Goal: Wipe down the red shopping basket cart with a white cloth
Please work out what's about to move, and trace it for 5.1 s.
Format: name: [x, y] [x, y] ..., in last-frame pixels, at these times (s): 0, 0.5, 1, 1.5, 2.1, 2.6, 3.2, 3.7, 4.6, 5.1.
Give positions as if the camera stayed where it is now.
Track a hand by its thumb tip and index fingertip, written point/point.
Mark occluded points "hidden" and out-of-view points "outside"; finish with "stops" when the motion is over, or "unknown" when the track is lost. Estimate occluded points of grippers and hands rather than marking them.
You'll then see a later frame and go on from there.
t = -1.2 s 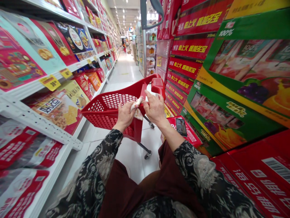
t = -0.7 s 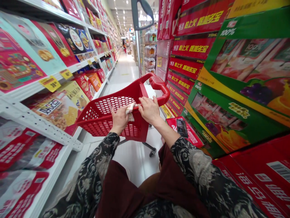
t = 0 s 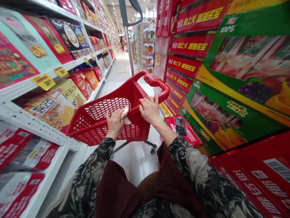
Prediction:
white cloth: [126, 114] [135, 111] [121, 117] [103, 122] [100, 114] [111, 119] [132, 110] [111, 117] [105, 120] [131, 109]
left hand: [123, 116]/[124, 111] [134, 113]/[135, 106] [120, 119]/[121, 112] [100, 126]/[102, 120] [103, 115]/[103, 114] [111, 121]/[111, 118] [132, 117]/[132, 110] [111, 123]/[110, 118] [105, 126]/[105, 120] [131, 111]/[131, 106]
right hand: [140, 105]/[139, 101] [140, 105]/[140, 101] [136, 107]/[136, 103] [139, 109]/[137, 104] [139, 108]/[138, 104] [140, 109]/[138, 104] [141, 108]/[139, 102] [141, 109]/[139, 103] [143, 108]/[140, 103] [136, 111]/[133, 102]

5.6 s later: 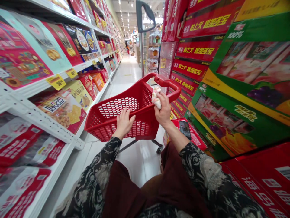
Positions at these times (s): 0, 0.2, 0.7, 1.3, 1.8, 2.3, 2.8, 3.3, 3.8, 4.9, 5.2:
white cloth: [157, 98] [158, 98] [150, 100] [145, 105] [150, 111] [147, 126] [147, 141] [146, 148] [144, 146] [145, 152] [136, 154]
left hand: [135, 116]/[132, 109] [135, 120]/[131, 112] [135, 120]/[132, 112] [136, 120]/[131, 113] [137, 121]/[133, 113] [140, 125]/[137, 114] [143, 133]/[142, 135] [137, 136]/[138, 137] [135, 137]/[133, 133] [137, 143]/[136, 137] [140, 141]/[139, 136]
right hand: [157, 104]/[155, 93] [161, 103]/[157, 95] [152, 106]/[147, 99] [144, 109]/[140, 105] [152, 117]/[148, 114] [151, 128]/[148, 123] [151, 135]/[150, 136] [150, 145]/[150, 147] [151, 156]/[147, 148] [154, 148]/[154, 143] [158, 143]/[157, 137]

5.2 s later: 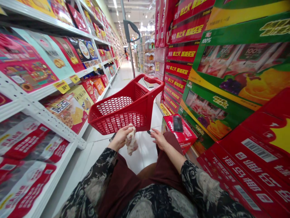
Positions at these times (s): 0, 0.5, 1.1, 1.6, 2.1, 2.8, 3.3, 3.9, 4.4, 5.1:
white cloth: [131, 140] [141, 137] [146, 138] [137, 130] [143, 128] [137, 135] [151, 106] [149, 104] [153, 92] [148, 98]
left hand: [134, 130]/[133, 126] [136, 140]/[135, 135] [147, 139]/[147, 135] [140, 130]/[137, 128] [143, 128]/[142, 129] [141, 130]/[139, 129] [140, 123]/[139, 117] [129, 116]/[126, 107] stops
right hand: [151, 133]/[151, 129] [153, 132]/[152, 134] [145, 129]/[146, 129] [147, 127]/[147, 124] [144, 126]/[145, 123] [137, 141]/[133, 127] [152, 108]/[149, 101] [150, 107]/[146, 102] [151, 96]/[154, 87] [149, 100]/[146, 94]

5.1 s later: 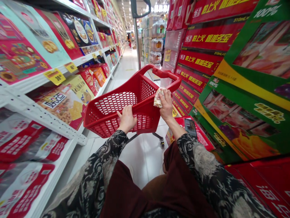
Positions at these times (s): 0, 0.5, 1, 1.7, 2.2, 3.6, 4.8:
white cloth: [159, 98] [152, 113] [147, 117] [146, 104] [146, 118] [143, 118] [125, 101]
left hand: [134, 117]/[132, 105] [134, 119]/[132, 106] [134, 119]/[132, 106] [130, 121]/[127, 108] [133, 120]/[130, 108] [133, 121]/[135, 108] [102, 125]/[99, 114]
right hand: [160, 100]/[158, 92] [154, 115]/[150, 109] [151, 118]/[145, 115] [149, 107]/[143, 104] [149, 121]/[143, 117] [146, 120]/[140, 116] [128, 102]/[121, 95]

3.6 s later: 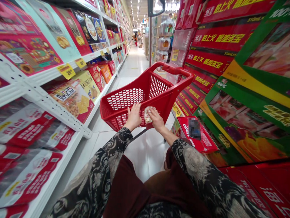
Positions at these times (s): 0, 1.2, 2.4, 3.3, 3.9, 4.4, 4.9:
red shopping basket cart: [143, 98] [133, 100] [139, 96] [134, 96] stops
white cloth: [148, 114] [133, 97] [131, 119] [128, 112] [135, 102] [137, 117] [141, 106]
left hand: [138, 117]/[141, 104] [109, 119]/[107, 108] [117, 115]/[120, 109] [125, 99]/[127, 103] [129, 98]/[129, 104] [134, 100]/[130, 106] [139, 99]/[139, 105]
right hand: [151, 117]/[146, 113] [136, 98]/[129, 90] [132, 118]/[127, 116] [129, 111]/[124, 108] [136, 104]/[132, 98] [137, 119]/[133, 117] [143, 108]/[139, 104]

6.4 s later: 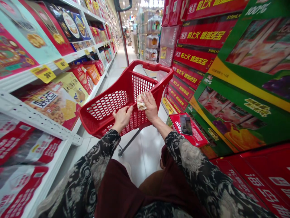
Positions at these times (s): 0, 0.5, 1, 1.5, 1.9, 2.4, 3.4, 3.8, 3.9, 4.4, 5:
red shopping basket cart: [126, 101] [131, 100] [132, 100] [132, 101] [131, 101] [130, 102] [128, 104] [128, 105] [128, 105] [131, 106] [136, 105]
white cloth: [141, 102] [142, 116] [149, 106] [164, 91] [157, 112] [160, 92] [145, 103] [139, 105] [134, 108] [146, 104] [141, 113]
left hand: [131, 106]/[132, 110] [129, 107]/[131, 110] [137, 104]/[138, 107] [142, 105]/[140, 103] [143, 106]/[142, 103] [144, 106]/[142, 103] [145, 107]/[143, 103] [129, 118]/[125, 112] [131, 118]/[127, 113] [125, 133]/[124, 123] [131, 133]/[129, 123]
right hand: [144, 104]/[140, 97] [145, 119]/[140, 116] [153, 108]/[148, 103] [165, 95]/[164, 85] [161, 114]/[156, 108] [163, 96]/[159, 87] [149, 106]/[143, 100] [141, 103]/[137, 98] [136, 106]/[133, 102] [145, 102]/[142, 99] [143, 112]/[139, 110]

